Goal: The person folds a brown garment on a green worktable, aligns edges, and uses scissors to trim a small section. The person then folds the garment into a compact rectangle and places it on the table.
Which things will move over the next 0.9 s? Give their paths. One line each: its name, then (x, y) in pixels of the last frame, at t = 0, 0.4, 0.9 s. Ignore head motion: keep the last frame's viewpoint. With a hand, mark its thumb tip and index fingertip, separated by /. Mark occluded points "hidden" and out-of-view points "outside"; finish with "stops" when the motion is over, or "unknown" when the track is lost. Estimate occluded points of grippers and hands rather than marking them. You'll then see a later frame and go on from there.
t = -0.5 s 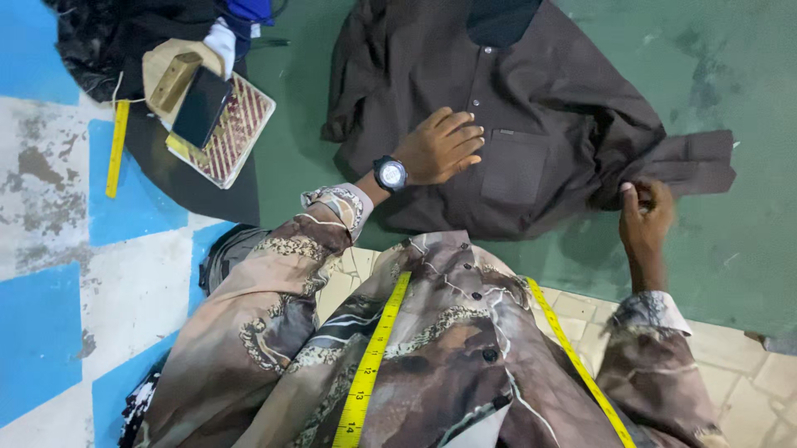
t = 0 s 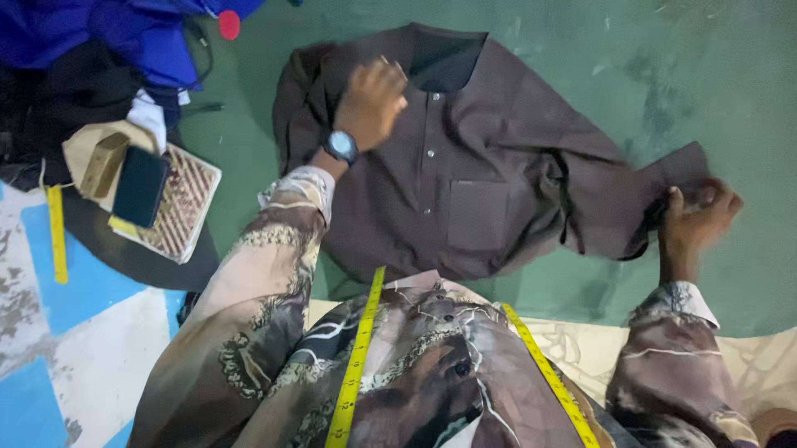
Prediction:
brown button-up shirt: (467, 159) (474, 159) (475, 174)
left hand: (402, 104)/(400, 75) (369, 46)/(357, 38) (394, 122)/(386, 115)
right hand: (678, 196)/(705, 195) (698, 170)/(729, 169) (660, 171)/(687, 165)

